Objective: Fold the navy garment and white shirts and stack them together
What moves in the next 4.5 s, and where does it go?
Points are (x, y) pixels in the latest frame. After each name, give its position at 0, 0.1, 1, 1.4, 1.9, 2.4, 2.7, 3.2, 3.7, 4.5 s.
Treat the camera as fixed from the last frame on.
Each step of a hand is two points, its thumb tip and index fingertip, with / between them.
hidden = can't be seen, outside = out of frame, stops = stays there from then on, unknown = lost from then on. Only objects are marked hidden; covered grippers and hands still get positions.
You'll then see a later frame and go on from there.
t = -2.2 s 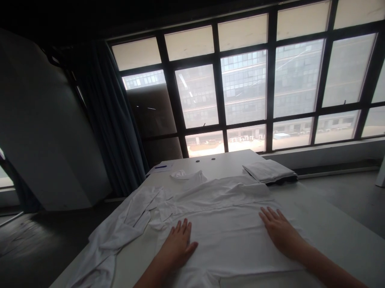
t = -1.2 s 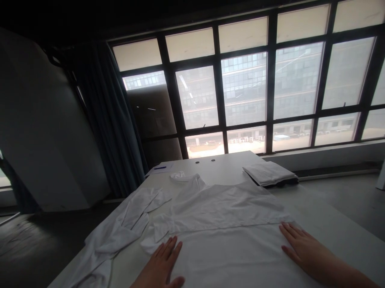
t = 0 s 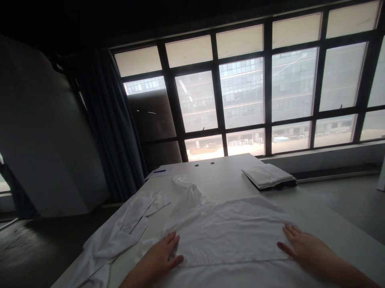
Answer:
white long-sleeved shirt: (232, 254) (232, 257) (225, 249) (221, 251) (233, 253) (226, 254) (230, 254) (225, 250) (223, 245) (217, 237)
left hand: (181, 257)/(179, 237) (184, 249)/(183, 241) (189, 223)/(189, 213) (208, 221)/(205, 208) (188, 221)/(185, 208) (199, 236)/(193, 220) (167, 240)/(162, 227) (159, 240)/(158, 243) (163, 230)/(162, 235) (184, 226)/(181, 215)
right hand: (279, 242)/(281, 231) (276, 244)/(282, 243) (256, 212)/(254, 198) (221, 218)/(221, 206) (274, 209)/(272, 198) (248, 225)/(247, 211) (289, 220)/(288, 212) (285, 216)/(287, 220) (284, 218)/(271, 201) (242, 215)/(242, 204)

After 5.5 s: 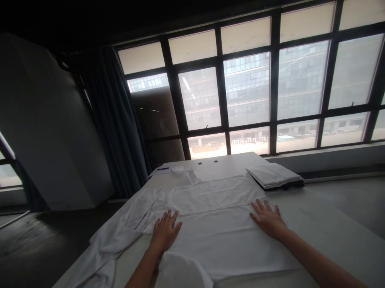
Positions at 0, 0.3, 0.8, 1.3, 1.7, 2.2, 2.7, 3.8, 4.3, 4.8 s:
left hand: (180, 223)/(177, 213) (181, 223)/(183, 222) (200, 270)/(196, 262) (201, 246)/(199, 243) (189, 251)/(194, 225) (188, 244)/(192, 227) unknown
right hand: (252, 214)/(252, 203) (255, 213)/(253, 204) (224, 249)/(219, 249) (205, 286)/(207, 281) (216, 222)/(208, 216) outside/(192, 286) (198, 194)/(194, 193) (216, 279)/(204, 264) (218, 283)/(207, 259) outside

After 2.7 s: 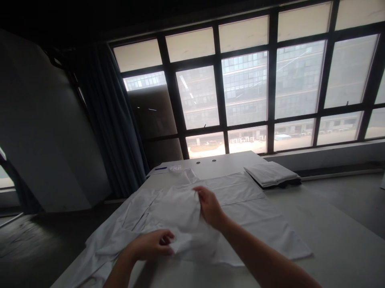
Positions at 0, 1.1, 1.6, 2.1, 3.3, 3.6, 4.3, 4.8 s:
white long-sleeved shirt: (217, 218) (214, 219) (212, 221) (212, 223) (212, 224) (213, 225) (216, 236) (215, 234)
right hand: (196, 195)/(192, 193) (215, 279)/(202, 265) (217, 283)/(206, 259) outside (215, 275)/(215, 265) (224, 244)/(220, 240) (234, 210)/(233, 205) (235, 199)/(233, 190)

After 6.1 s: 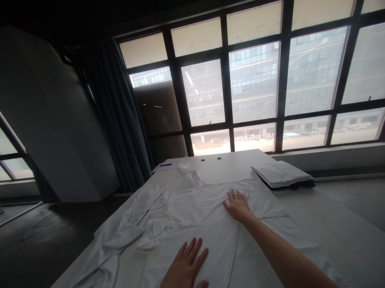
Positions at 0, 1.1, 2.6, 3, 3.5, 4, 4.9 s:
white long-sleeved shirt: (220, 234) (218, 241) (229, 254) (229, 253) (234, 252) (233, 253) (231, 251)
right hand: (224, 202)/(229, 192) (233, 215)/(235, 202) (255, 233)/(252, 216) (228, 213)/(224, 213) (228, 218)/(224, 218) (229, 214)/(226, 214) (231, 213)/(228, 212)

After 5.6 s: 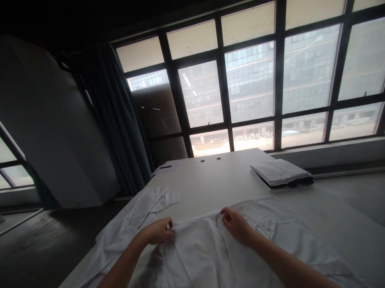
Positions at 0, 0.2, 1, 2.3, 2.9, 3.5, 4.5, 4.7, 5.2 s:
white long-sleeved shirt: (227, 254) (227, 253) (225, 253) (225, 251) (224, 244) (221, 234) (222, 240) stops
left hand: (174, 236)/(173, 229) (175, 226)/(172, 223) (175, 209)/(170, 214) (180, 230)/(179, 216) (187, 239)/(187, 220) (187, 226)/(188, 213) (199, 227)/(198, 214) (200, 228)/(199, 214) (203, 232)/(200, 215)
right hand: (224, 219)/(221, 216) (220, 217)/(216, 211) (214, 205)/(211, 201) (243, 211)/(244, 198) (249, 231)/(250, 213) (240, 262)/(240, 260) (249, 266)/(251, 269) (260, 251)/(262, 250) (272, 254)/(271, 254)

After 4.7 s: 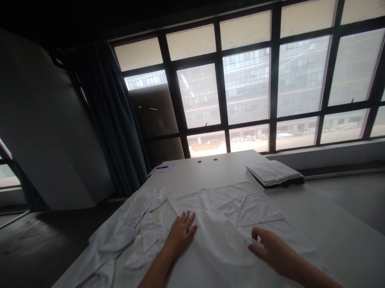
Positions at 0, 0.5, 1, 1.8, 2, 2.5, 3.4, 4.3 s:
left hand: (196, 227)/(195, 214) (199, 231)/(196, 215) (202, 238)/(196, 214) (205, 213)/(207, 213) (206, 207)/(210, 205) (200, 199)/(202, 198) (176, 206)/(175, 208) (183, 204)/(186, 202)
right hand: (252, 247)/(255, 247) (264, 249)/(263, 250) (251, 270)/(238, 255) unknown

